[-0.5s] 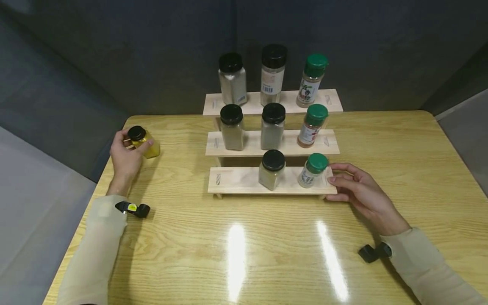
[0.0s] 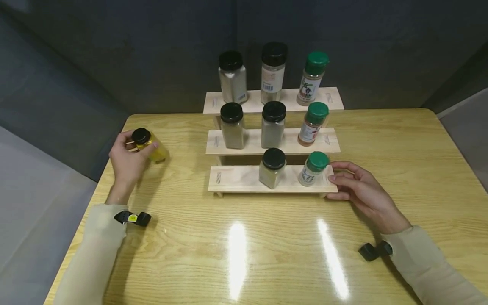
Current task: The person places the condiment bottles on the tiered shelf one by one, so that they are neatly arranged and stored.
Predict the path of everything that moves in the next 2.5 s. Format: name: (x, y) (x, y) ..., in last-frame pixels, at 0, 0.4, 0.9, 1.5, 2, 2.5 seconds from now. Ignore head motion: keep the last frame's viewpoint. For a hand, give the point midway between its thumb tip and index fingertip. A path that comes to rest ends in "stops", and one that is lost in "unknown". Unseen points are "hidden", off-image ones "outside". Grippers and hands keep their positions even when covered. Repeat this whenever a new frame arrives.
yellow spice jar with black lid: (150, 146) (166, 151) (191, 159) (219, 166) (231, 168) (234, 169)
left hand: (158, 139) (174, 145) (200, 155) (230, 162) (242, 165) (245, 166)

